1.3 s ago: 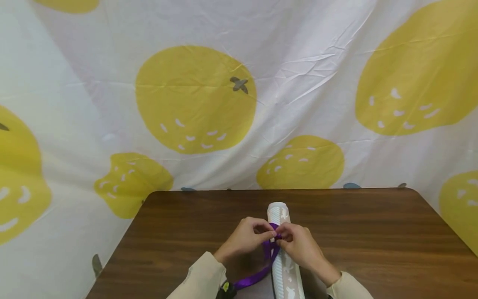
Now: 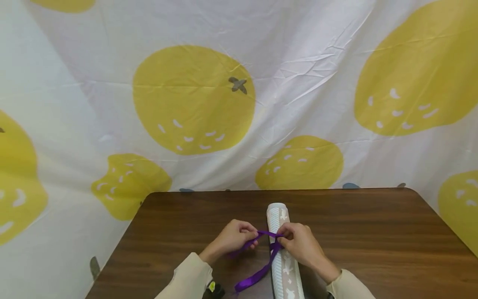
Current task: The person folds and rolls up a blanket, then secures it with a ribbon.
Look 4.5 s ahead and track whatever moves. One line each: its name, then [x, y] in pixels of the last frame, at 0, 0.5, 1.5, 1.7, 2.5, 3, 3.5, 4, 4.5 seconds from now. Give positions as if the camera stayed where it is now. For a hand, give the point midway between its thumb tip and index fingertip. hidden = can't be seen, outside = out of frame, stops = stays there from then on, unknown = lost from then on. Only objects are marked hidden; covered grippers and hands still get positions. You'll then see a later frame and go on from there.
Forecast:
purple satin ribbon: [274, 248] [274, 249] [278, 246] [281, 243] [278, 250] [277, 250] [277, 249] [282, 248] [286, 247]
left hand: [260, 231] [274, 253] [303, 273] [293, 258] [277, 232] [279, 229] [279, 234] [279, 239] [283, 244]
right hand: [278, 232] [278, 231] [279, 233] [280, 233] [279, 235] [282, 235] [284, 249] [291, 245] [293, 245]

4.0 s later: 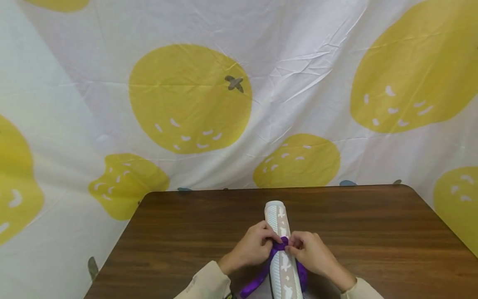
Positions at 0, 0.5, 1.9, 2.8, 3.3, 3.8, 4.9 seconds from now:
right hand: [288, 243] [291, 242] [279, 233] [281, 234] [280, 237] [284, 235] [286, 231]

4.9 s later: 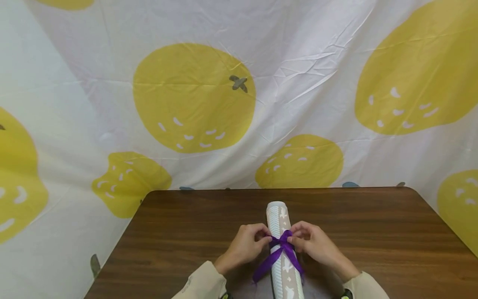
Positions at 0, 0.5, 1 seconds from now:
right hand: [288, 232] [292, 230] [299, 232]

